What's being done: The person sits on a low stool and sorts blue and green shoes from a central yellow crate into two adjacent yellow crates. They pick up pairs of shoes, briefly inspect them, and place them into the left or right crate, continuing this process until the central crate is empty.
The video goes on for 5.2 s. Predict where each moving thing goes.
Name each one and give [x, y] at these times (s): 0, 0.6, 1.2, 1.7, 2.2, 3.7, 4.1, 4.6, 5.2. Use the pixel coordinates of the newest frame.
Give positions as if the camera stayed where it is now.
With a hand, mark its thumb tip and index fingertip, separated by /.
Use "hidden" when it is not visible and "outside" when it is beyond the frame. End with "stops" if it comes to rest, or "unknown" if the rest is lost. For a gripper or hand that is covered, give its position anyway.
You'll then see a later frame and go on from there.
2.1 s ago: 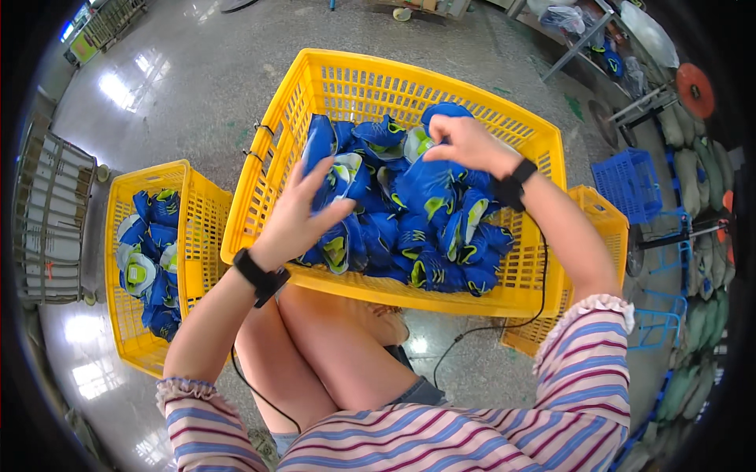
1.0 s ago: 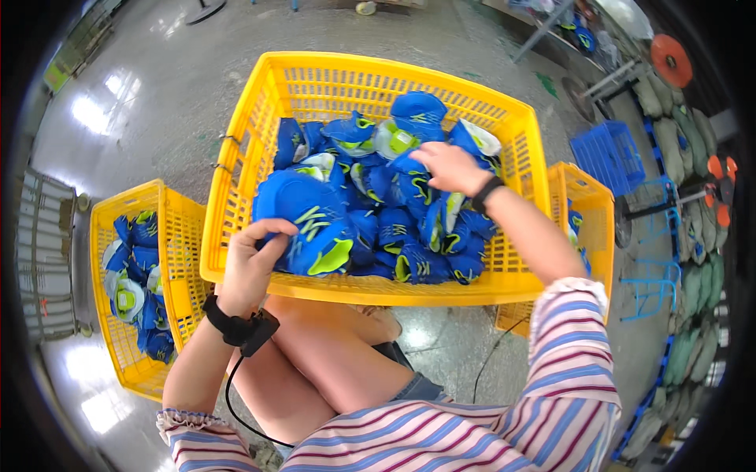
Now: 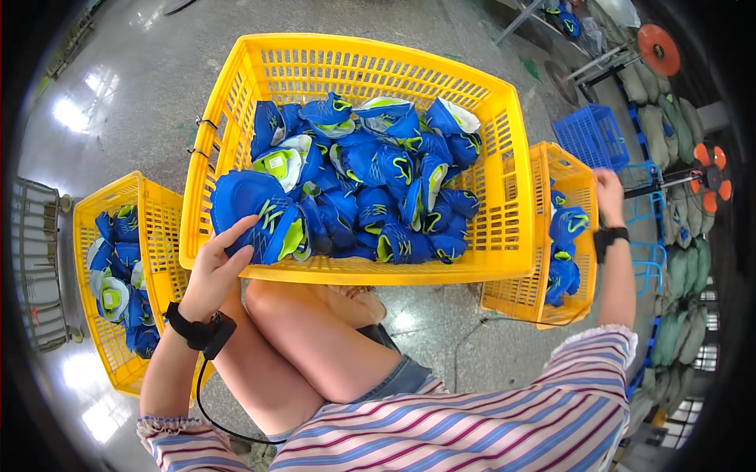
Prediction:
blue and green shoe: [257, 215] [259, 204] [332, 235] [272, 214] [85, 239] hidden hidden hidden hidden
blue and green shoe: [423, 190] [425, 192] [404, 244] [513, 162] hidden hidden hidden hidden hidden
blue and green shoe: hidden hidden hidden hidden hidden [325, 210] [241, 175] [190, 194] [86, 242]
blue and green shoe: hidden hidden hidden hidden hidden [381, 129] [326, 171] [272, 204] hidden
left hand: [251, 251]/[257, 218] [257, 243]/[264, 209] [346, 218]/[346, 207] [246, 196]/[258, 195] [68, 246]/[67, 241] [279, 195]/[268, 168] [250, 215]/[258, 182] [188, 209]/[184, 184] [76, 242]/[59, 240]
right hand: [590, 182]/[589, 174] [433, 187]/[426, 184] [394, 181]/[373, 174] [533, 159]/[525, 143] [493, 156]/[487, 140] [384, 143]/[351, 140] [378, 180]/[363, 167] [311, 226]/[291, 211] [311, 202]/[289, 180]

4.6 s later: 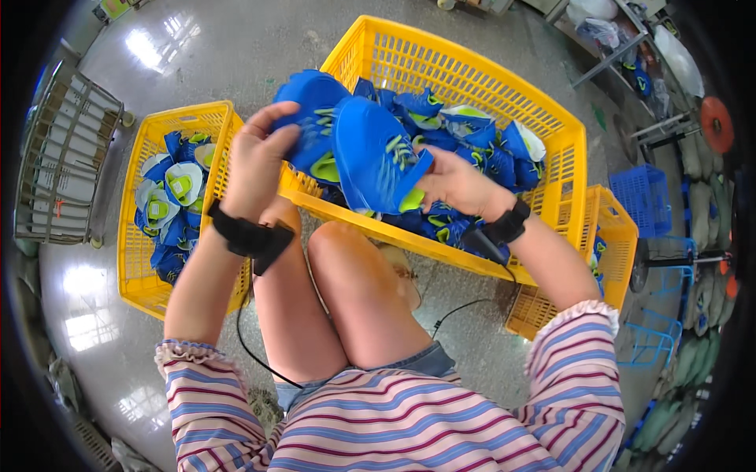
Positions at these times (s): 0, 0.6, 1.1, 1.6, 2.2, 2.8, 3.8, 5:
blue and green shoe: [310, 120] [165, 137] hidden hidden hidden hidden hidden hidden
blue and green shoe: hidden [372, 198] [358, 181] [381, 131] [386, 103] [429, 159] hidden hidden
blue and green shoe: hidden hidden hidden [448, 153] [420, 167] [536, 138] hidden hidden
blue and green shoe: hidden hidden hidden hidden hidden hidden [370, 209] [460, 185]
left hand: [304, 132]/[307, 111] [156, 132]/[136, 125] [274, 158]/[274, 129] [357, 122]/[365, 104] [372, 138]/[375, 107] [399, 189]/[395, 147] [262, 167]/[266, 148] [377, 133]/[419, 128]
right hand: [408, 183]/[392, 168] [396, 175]/[380, 151] [376, 180]/[375, 169] [462, 148]/[459, 150] [458, 153]/[459, 145] [572, 156]/[565, 146] [385, 217]/[383, 195] [488, 193]/[475, 145]

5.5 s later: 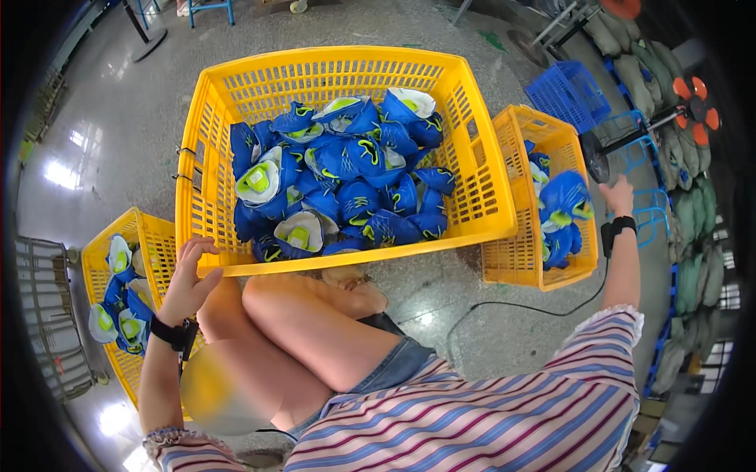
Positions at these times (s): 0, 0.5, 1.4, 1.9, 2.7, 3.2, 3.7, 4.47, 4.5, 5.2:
blue and green shoe: [408, 106] [410, 111] [365, 124] [403, 135] [590, 188] hidden hidden hidden hidden hidden
blue and green shoe: hidden hidden [347, 183] [306, 203] [111, 272] hidden hidden hidden hidden hidden
blue and green shoe: hidden hidden hidden hidden [397, 145] [364, 155] [537, 138] hidden hidden hidden
blue and green shoe: hidden hidden hidden hidden hidden hidden hidden [388, 156] [389, 159] [252, 156]
left hand: [217, 272]/[215, 253] [238, 275]/[229, 252] [336, 182]/[323, 160] [302, 225]/[300, 185] [101, 294]/[94, 287] [120, 285]/[106, 272] [237, 266]/[239, 235] [261, 264]/[257, 217] [273, 255]/[261, 200] [256, 206]/[250, 174]
right hand: [603, 172]/[610, 165] [430, 150]/[426, 113] [371, 214]/[351, 164] [433, 141]/[409, 111] [578, 153]/[565, 137] [354, 162]/[379, 153] [545, 154]/[539, 119] [402, 144]/[386, 133] [405, 147]/[381, 137] [381, 197]/[375, 182]

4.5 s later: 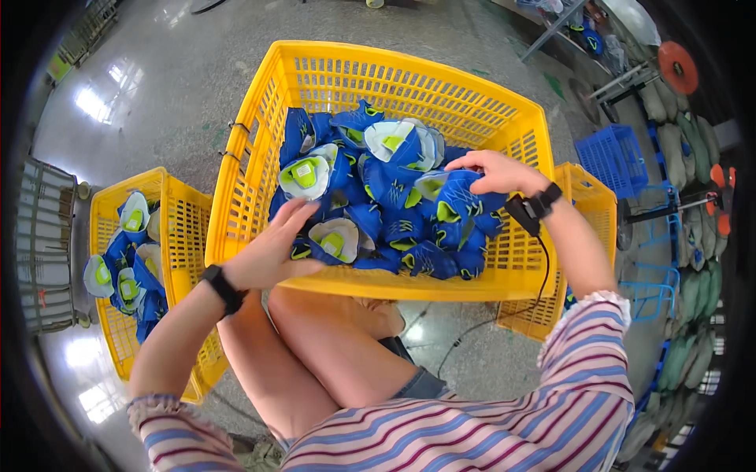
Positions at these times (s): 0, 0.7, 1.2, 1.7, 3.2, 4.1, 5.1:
blue and green shoe: [454, 195] [339, 166] [319, 188] [106, 269] hidden hidden hidden
blue and green shoe: hidden [429, 288] [359, 261] hidden hidden hidden hidden
left hand: [319, 270]/[319, 208] [330, 226]/[328, 185] [333, 296]/[306, 197] [105, 289]/[96, 279] [313, 218]/[314, 198] [117, 240]/[102, 229] [293, 235]/[294, 213]
right hand: [473, 188]/[451, 169] [475, 255]/[475, 240] [352, 220]/[352, 187] [455, 174]/[450, 132] [485, 197]/[475, 177] [613, 208]/[624, 202] [332, 217]/[342, 193]

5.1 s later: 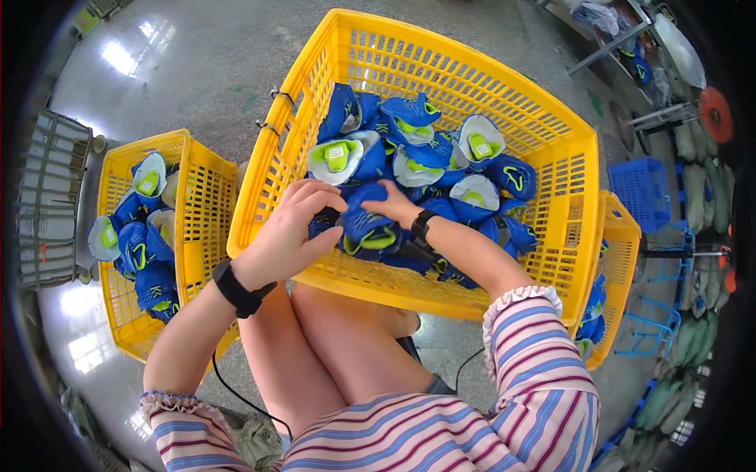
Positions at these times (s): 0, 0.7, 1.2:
blue and green shoe: [371, 219] [359, 165] [346, 192]
blue and green shoe: hidden [473, 299] [468, 236]
left hand: [335, 233]/[340, 209] [327, 168]/[358, 153] [309, 222]/[315, 180]
right hand: [366, 208]/[379, 183] [496, 309]/[516, 284] [523, 227]/[510, 183]

